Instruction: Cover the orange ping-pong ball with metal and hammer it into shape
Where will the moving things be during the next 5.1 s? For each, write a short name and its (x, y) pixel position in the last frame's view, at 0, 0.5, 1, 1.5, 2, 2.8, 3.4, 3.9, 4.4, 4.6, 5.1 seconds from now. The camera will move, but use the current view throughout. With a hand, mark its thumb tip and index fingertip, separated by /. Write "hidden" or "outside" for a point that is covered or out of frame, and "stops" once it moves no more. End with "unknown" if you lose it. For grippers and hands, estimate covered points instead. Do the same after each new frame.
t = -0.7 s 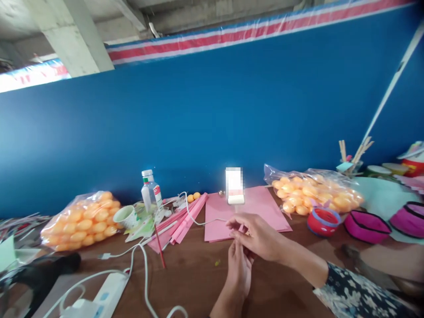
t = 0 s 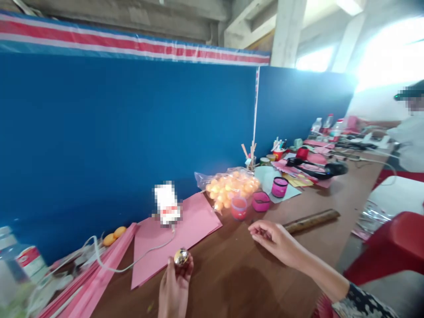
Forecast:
orange ping-pong ball with metal cover: (181, 258) (181, 258) (181, 259) (182, 258) (181, 258) (181, 258) (181, 259) (180, 258) (188, 257) (185, 256) (196, 253)
small red container with blue rim: (238, 208) (238, 208) (238, 209) (240, 205) (212, 212) hidden hidden (218, 210) (242, 210) stops
left hand: (174, 259)/(181, 252) (174, 259)/(182, 251) (174, 258)/(182, 252) (174, 259)/(182, 254) (174, 257)/(182, 253) (172, 258)/(182, 254) (171, 258)/(182, 255) (172, 258)/(182, 254) (186, 260)/(183, 249) (182, 259)/(181, 249) (186, 258)/(187, 248)
right hand: (255, 234)/(250, 234) (244, 211)/(238, 209) (243, 205)/(246, 196) (236, 213)/(240, 200) (216, 219)/(208, 204) (205, 219)/(196, 217) (209, 219)/(198, 214) (216, 218)/(216, 200) (239, 212)/(247, 193) (225, 237)/(222, 215) (202, 259)/(197, 246)

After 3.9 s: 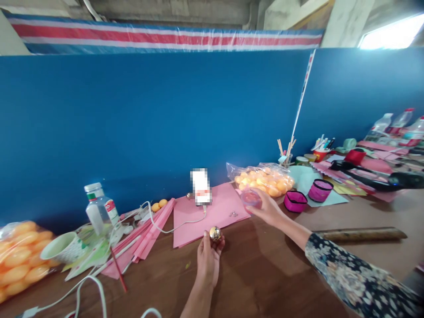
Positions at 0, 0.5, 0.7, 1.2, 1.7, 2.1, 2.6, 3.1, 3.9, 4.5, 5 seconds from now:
orange ping-pong ball with metal cover: (215, 233) (222, 235) (219, 233) (228, 233) (227, 234) (225, 235) (229, 238) (227, 238) (226, 237) (228, 235) (224, 233)
small red container with blue rim: (250, 200) (276, 205) stops
left hand: (209, 231)/(216, 231) (221, 236)/(217, 227) (217, 234)/(215, 226) (221, 235)/(219, 227) (226, 240)/(223, 230) (225, 241)/(223, 230) (227, 247)/(228, 233) (228, 244)/(226, 233) (228, 245)/(226, 231) (228, 240)/(224, 228) (223, 236)/(220, 227)
right hand: (249, 206)/(250, 190) (272, 206)/(283, 189) (259, 225)/(258, 204) (233, 240)/(230, 227) (232, 242)/(229, 231) (232, 243)/(228, 232) (235, 245)/(228, 230) (234, 244)/(227, 231) (234, 245)/(227, 231) (232, 242)/(230, 232) (245, 214)/(242, 212)

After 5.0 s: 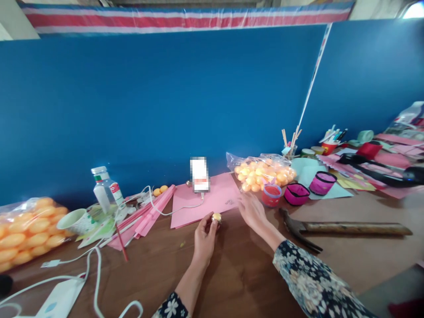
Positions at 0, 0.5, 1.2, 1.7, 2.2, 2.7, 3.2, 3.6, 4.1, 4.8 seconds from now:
orange ping-pong ball with metal cover: (217, 217) (217, 219) (216, 218) (218, 220) (220, 221) (217, 219) (214, 218) (211, 216) stops
left hand: (215, 220)/(214, 213) (216, 221)/(214, 213) (215, 222)/(212, 212) (219, 223)/(215, 213) (220, 225)/(217, 215) (218, 223)/(214, 214) (214, 221)/(210, 212) (207, 219)/(205, 212) stops
right hand: (240, 202)/(237, 200) (237, 202)/(235, 204) (236, 204)/(235, 204) (236, 204)/(234, 204) (236, 204)/(234, 204) (236, 202)/(236, 203) (233, 201)/(232, 202) (233, 202)/(231, 201) (220, 212)/(218, 214) (221, 214)/(219, 216)

